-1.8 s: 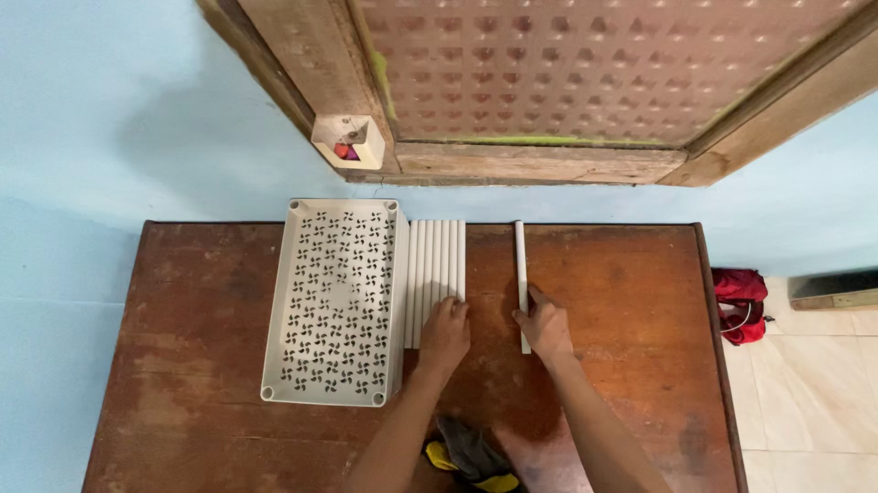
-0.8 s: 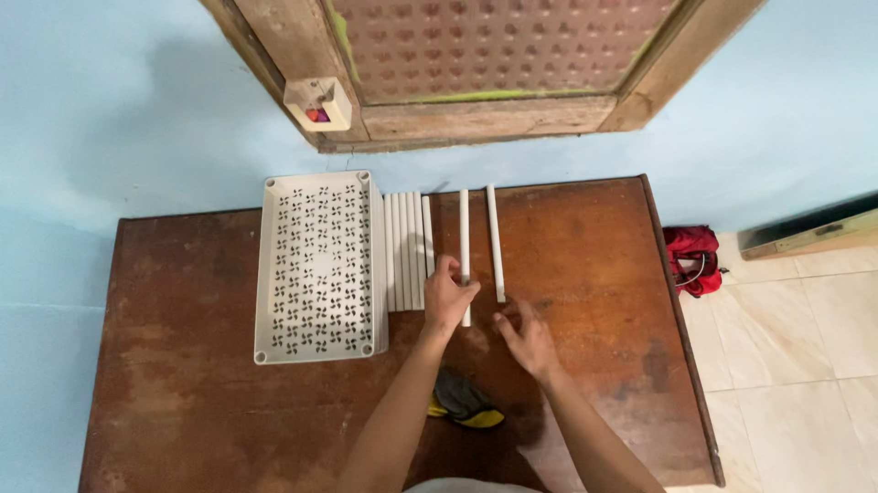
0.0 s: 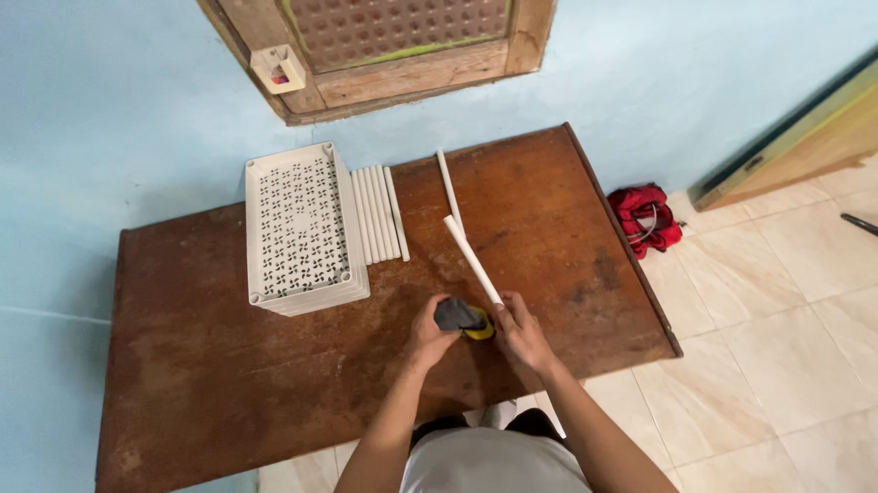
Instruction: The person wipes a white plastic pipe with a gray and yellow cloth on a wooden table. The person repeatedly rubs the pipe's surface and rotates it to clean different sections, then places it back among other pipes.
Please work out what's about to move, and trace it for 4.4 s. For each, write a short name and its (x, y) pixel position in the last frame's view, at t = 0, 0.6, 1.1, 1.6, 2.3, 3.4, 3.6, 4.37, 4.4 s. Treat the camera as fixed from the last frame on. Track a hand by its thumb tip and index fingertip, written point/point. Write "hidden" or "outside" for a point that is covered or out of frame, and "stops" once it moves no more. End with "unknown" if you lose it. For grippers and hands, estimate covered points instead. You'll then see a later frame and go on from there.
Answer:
white plastic pipe: (475, 266) (423, 349) (435, 389) (511, 482) outside (379, 393) (406, 364) (442, 380) (443, 386)
gray and yellow cloth: (462, 318) (434, 359) (448, 402) (511, 466) outside (370, 345) (421, 382) (443, 373) (441, 367)
left hand: (459, 330)/(450, 295) (419, 333)/(420, 310) (466, 404)/(456, 370) (530, 471)/(510, 441) outside/(507, 484) (370, 330)/(361, 315) (425, 369)/(419, 353) (458, 365)/(446, 345) (452, 357)/(440, 339)
right hand: (500, 306)/(500, 298) (454, 414)/(467, 415) (463, 465)/(475, 460) outside outside (391, 453)/(403, 460) (410, 441)/(424, 444) (454, 450)/(460, 445) (453, 453)/(459, 449)

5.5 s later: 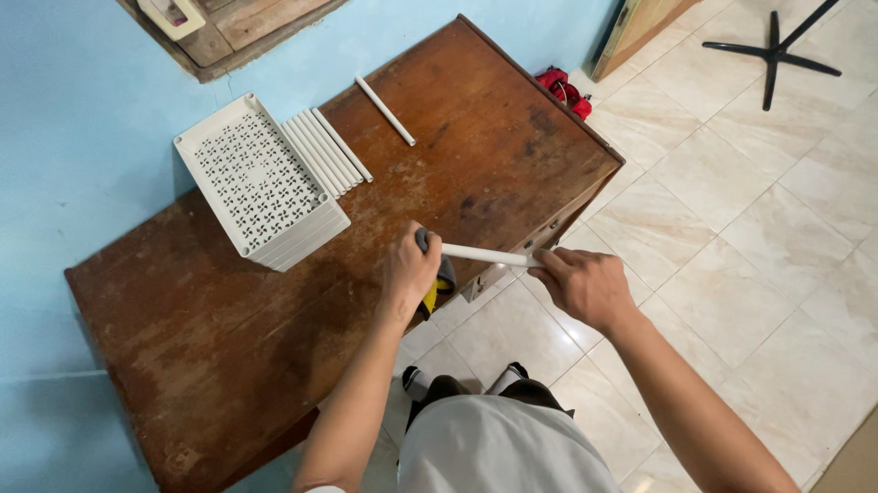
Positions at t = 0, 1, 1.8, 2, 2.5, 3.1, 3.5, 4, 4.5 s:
white plastic pipe: (486, 255) (405, 264) (311, 282) (308, 272) (310, 270) (258, 257) (321, 253) (329, 259) (325, 260)
gray and yellow cloth: (436, 274) (336, 285) (233, 303) (227, 295) (237, 284) (324, 263) (369, 266) (366, 261) (324, 257)
left hand: (433, 235)/(428, 246) (318, 264)/(296, 271) (234, 277)/(224, 272) (221, 261)/(220, 261) (234, 259)/(229, 251) (277, 245)/(291, 234) (327, 240)/(341, 223) (325, 273)/(328, 268) (331, 295)/(324, 278)
right hand: (533, 272)/(544, 260) (448, 280)/(457, 274) (369, 284)/(383, 297) (365, 283)/(385, 281) (364, 283)/(371, 279) (334, 282)/(335, 256) (369, 287)/(356, 264) (378, 283)/(360, 259) (348, 282)/(312, 257)

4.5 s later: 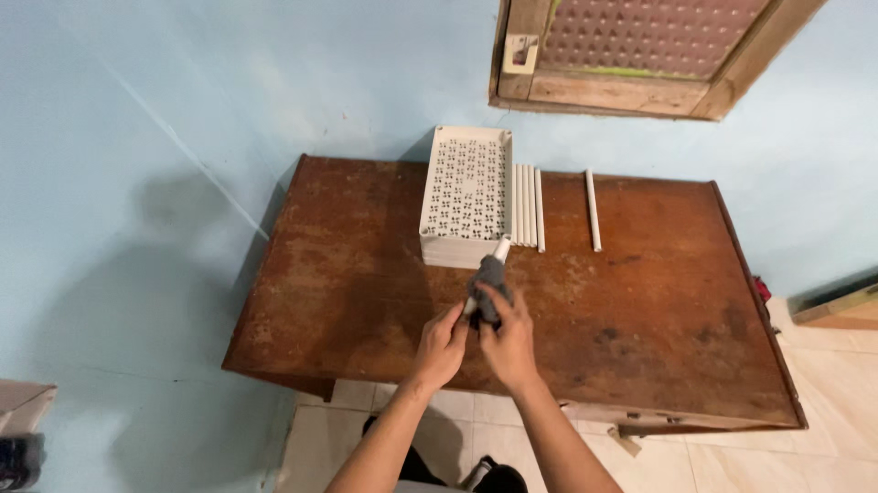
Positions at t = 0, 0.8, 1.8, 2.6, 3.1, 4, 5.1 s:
white plastic pipe: (480, 289) (377, 254) (269, 228) (258, 248) (263, 234) (285, 219) (281, 226)
gray and yellow cloth: (488, 289) (392, 235) (272, 220) (256, 225) (262, 226) (285, 207) (287, 204)
left hand: (465, 318)/(468, 301) (356, 275)/(363, 282) (251, 258)/(256, 236) (240, 256)/(269, 254) (243, 250)/(267, 249) (267, 246)/(274, 244) (259, 251)/(275, 246)
right hand: (489, 321)/(482, 283) (388, 257)/(393, 222) (281, 236)/(272, 199) (262, 244)/(255, 210) (272, 244)/(261, 208) (286, 222)/(286, 190) (286, 218)/(286, 185)

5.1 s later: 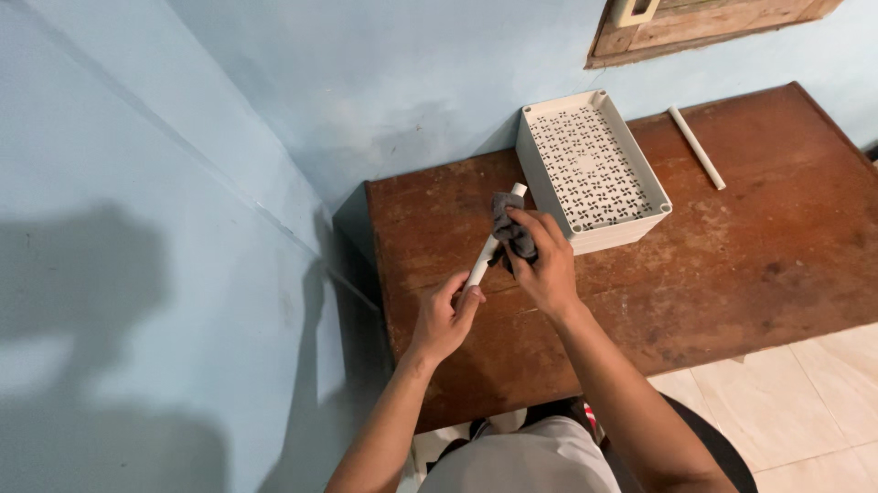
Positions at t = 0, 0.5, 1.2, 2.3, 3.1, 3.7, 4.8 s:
white plastic pipe: (487, 255) (491, 258) (490, 271) (495, 263) (564, 204) (597, 194) (648, 240)
gray and yellow cloth: (512, 229) (514, 236) (506, 260) (518, 247) (600, 167) (627, 164) (675, 238)
left hand: (479, 288)/(480, 278) (482, 294)/(483, 284) (480, 307)/(481, 296) (486, 298)/(487, 288) (558, 235)/(561, 228) (591, 209)/(598, 202) (634, 267)/(643, 252)
right hand: (509, 244)/(510, 209) (512, 249)/(514, 215) (506, 278)/(505, 242) (521, 267)/(518, 231) (601, 184)/(598, 153) (626, 181)/(626, 154) (673, 241)/(675, 224)

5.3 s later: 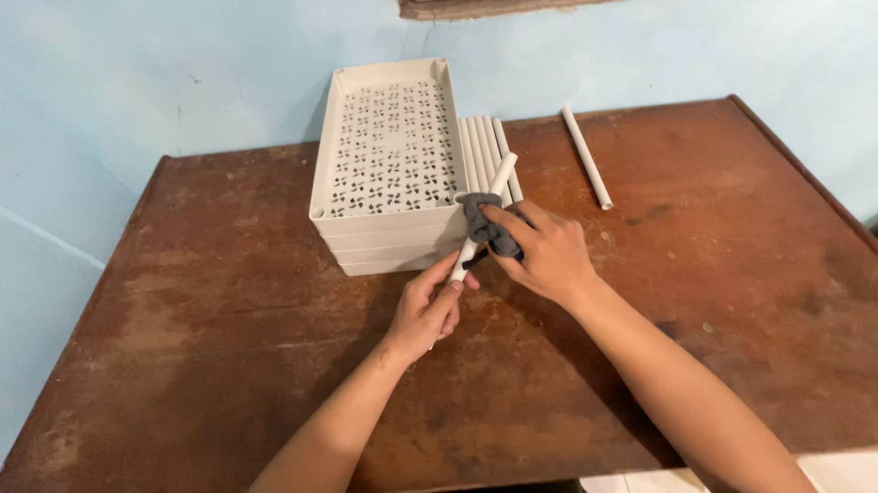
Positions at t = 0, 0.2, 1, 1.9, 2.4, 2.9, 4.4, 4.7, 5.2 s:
white plastic pipe: (471, 248) (468, 244) (478, 243) (477, 244) (472, 246) (473, 249) (491, 254) (488, 253) (480, 237)
gray and yellow cloth: (488, 226) (485, 234) (511, 217) (499, 234) (508, 214) (503, 234) (511, 253) (526, 230) (478, 269)
left hand: (459, 283)/(465, 249) (453, 286)/(459, 254) (455, 291)/(466, 263) (456, 287)/(466, 267) (452, 287)/(454, 277) (448, 292)/(455, 263) (468, 296)/(464, 282) (468, 294)/(465, 279) (453, 290)/(451, 284)
right hand: (494, 246)/(488, 210) (487, 250)/(481, 213) (509, 236)/(508, 203) (498, 252)/(497, 220) (507, 228)/(511, 194) (503, 258)/(501, 218) (513, 267)/(512, 235) (526, 247)/(528, 213) (485, 283)/(477, 254)

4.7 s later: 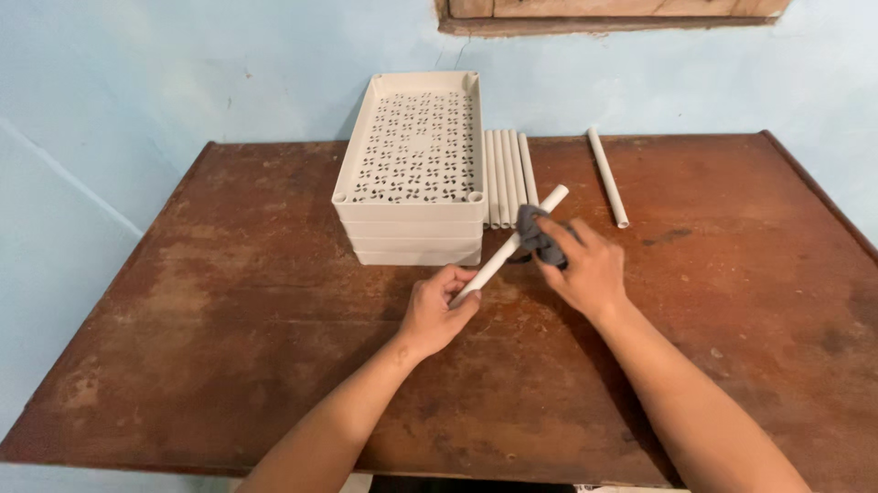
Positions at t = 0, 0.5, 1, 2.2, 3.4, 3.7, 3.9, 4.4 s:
white plastic pipe: (501, 255) (495, 239) (505, 242) (479, 248) (473, 246) (469, 249) (473, 249) (477, 248)
gray and yellow cloth: (539, 236) (490, 269) (494, 276) (513, 243) (511, 252) (488, 261) (481, 265) (477, 270)
left hand: (478, 292)/(477, 278) (464, 288)/(463, 282) (469, 294)/(460, 275) (449, 292)/(450, 286) (419, 279)/(420, 267) (424, 281)/(418, 269) (426, 286)/(418, 272) (441, 290)/(437, 282)
right hand: (539, 252)/(543, 219) (495, 283)/(490, 253) (486, 291)/(495, 258) (511, 251)/(515, 225) (513, 257)/(512, 224) (485, 264)/(487, 233) (485, 271)/(481, 241) (485, 275)/(477, 246)

